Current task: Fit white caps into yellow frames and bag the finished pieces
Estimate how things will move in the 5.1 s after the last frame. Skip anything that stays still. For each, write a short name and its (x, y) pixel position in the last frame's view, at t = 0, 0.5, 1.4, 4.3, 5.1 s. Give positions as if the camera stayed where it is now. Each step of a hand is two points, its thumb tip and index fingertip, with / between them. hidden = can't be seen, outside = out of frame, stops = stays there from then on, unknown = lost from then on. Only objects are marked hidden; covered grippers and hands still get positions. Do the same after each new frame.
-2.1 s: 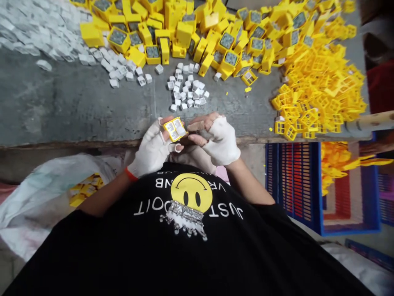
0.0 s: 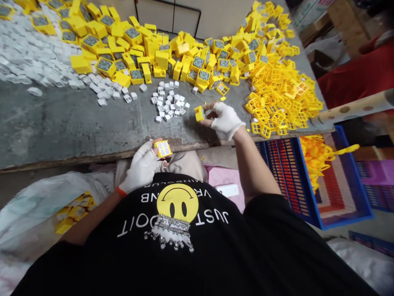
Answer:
yellow box housing: (199, 113) (203, 119) (170, 148) hidden hidden
right hand: (197, 124)/(197, 112) (207, 112)/(205, 110) (171, 161)/(161, 137) (246, 100)/(256, 97) (244, 92)/(239, 90)

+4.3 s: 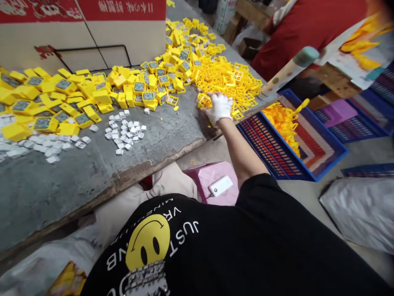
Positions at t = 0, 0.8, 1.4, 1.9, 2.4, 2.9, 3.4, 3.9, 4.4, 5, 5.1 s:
yellow four-slot frame: hidden hidden (135, 179) (136, 170) (135, 179) (141, 178) (137, 176) (134, 176) (139, 179) (130, 181) (130, 182)
small white cap: hidden hidden hidden (143, 150) (136, 181) (141, 182) (135, 181) (133, 180) (131, 183) (128, 186) (127, 187)
small white cap: hidden hidden hidden hidden (143, 141) (143, 141) (143, 141) (151, 147) (131, 177) (118, 184) (118, 185)
right hand: (197, 104)/(205, 98) (193, 99)/(189, 98) (146, 145)/(139, 141) (142, 153)/(141, 152) (139, 183)/(138, 183) (141, 190)/(140, 185) (151, 150)/(145, 145) (153, 148)/(154, 145) (134, 179)/(138, 175) (132, 151)/(129, 151) (134, 148)/(133, 148)

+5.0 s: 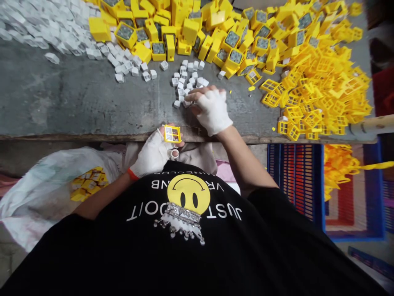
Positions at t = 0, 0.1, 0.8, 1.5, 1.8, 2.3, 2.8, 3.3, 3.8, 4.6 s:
yellow four-slot frame: (172, 134) (171, 135) (182, 138) (170, 134) (178, 136) (174, 133) (173, 134) (178, 137) (183, 139) (181, 142)
small white cap: (168, 131) (167, 131) (180, 134) (168, 131) (170, 130) (173, 128) (172, 129) (179, 134) hidden hidden
small white cap: (187, 103) (184, 102) (178, 116) (172, 130) (175, 130) (178, 129) (176, 131) (182, 134) hidden hidden
small white cap: hidden hidden hidden (196, 102) (183, 138) (178, 137) (177, 138) (181, 141) hidden hidden
yellow box housing: (235, 58) (235, 58) (235, 58) (235, 58) (235, 58) (235, 58) (227, 82) (223, 114) (197, 137) (191, 140)
left hand: (163, 126)/(174, 126) (161, 126)/(172, 125) (179, 129)/(180, 127) (165, 124)/(170, 124) (175, 129)/(174, 125) (172, 123)/(175, 123) (172, 125)/(173, 126) (176, 125)/(179, 128) (182, 127)/(185, 125) (182, 132)/(183, 126)
right hand: (186, 107)/(181, 105) (187, 104)/(183, 104) (181, 137)/(182, 137) (195, 103)/(194, 103) (182, 137)/(183, 139) (206, 93)/(206, 94) (227, 91)/(228, 67) (225, 113)/(227, 95) (193, 151)/(188, 122) (186, 157)/(182, 127)

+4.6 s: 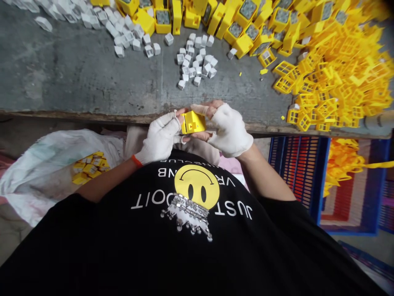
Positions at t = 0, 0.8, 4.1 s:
left hand: (185, 113)/(187, 108) (185, 116)/(188, 112) (156, 106)/(158, 100)
right hand: (189, 139)/(185, 109) (181, 142)/(183, 115) (284, 84)/(285, 83)

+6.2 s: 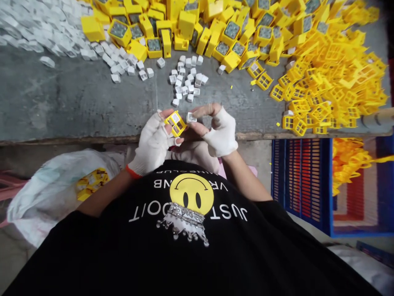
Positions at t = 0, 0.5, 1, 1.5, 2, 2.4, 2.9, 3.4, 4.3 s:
yellow four-slot frame: (176, 124) (178, 131) (168, 129) (179, 145) (172, 137) (168, 133) (164, 128) (160, 122) (170, 129)
small white cap: (175, 118) (181, 126) (171, 126) (174, 130) (176, 134) (171, 130) (168, 126) (165, 122) (174, 125)
small white cap: (191, 118) (183, 133) (173, 133) (174, 137) (175, 141) (172, 137) (167, 132) (161, 127) (175, 132)
small white cap: hidden hidden (190, 99) (180, 115) (168, 133) (164, 130) (162, 123) (160, 116) (165, 125)
small white cap: hidden hidden hidden hidden (195, 91) (196, 92) (177, 131) (157, 119) (168, 134)
yellow box housing: (231, 62) (231, 62) (231, 62) (231, 62) (231, 62) (231, 62) (231, 62) (231, 62) (223, 73)
left hand: (174, 121)/(171, 112) (178, 128)/(176, 122) (164, 120)/(167, 122) (172, 134)/(180, 136) (164, 125)/(175, 129) (162, 123)/(168, 126) unknown
right hand: (188, 122)/(190, 120) (184, 138)/(181, 137) (188, 102)/(188, 97) (181, 148)/(169, 137) (188, 126)/(174, 115) (198, 94)/(196, 93) (170, 137)/(175, 137) (218, 74)/(217, 68) (211, 72)/(218, 69)

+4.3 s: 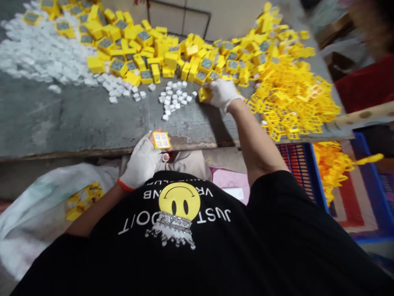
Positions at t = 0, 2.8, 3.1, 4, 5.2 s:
yellow four-slot frame: hidden (238, 99) (195, 124) (167, 139) (165, 138)
small white cap: hidden hidden hidden (171, 136) (163, 137)
right hand: (196, 95)/(202, 92) (235, 102)/(242, 93) (192, 133)/(193, 112) (166, 129)/(172, 134) (175, 139)/(176, 137)

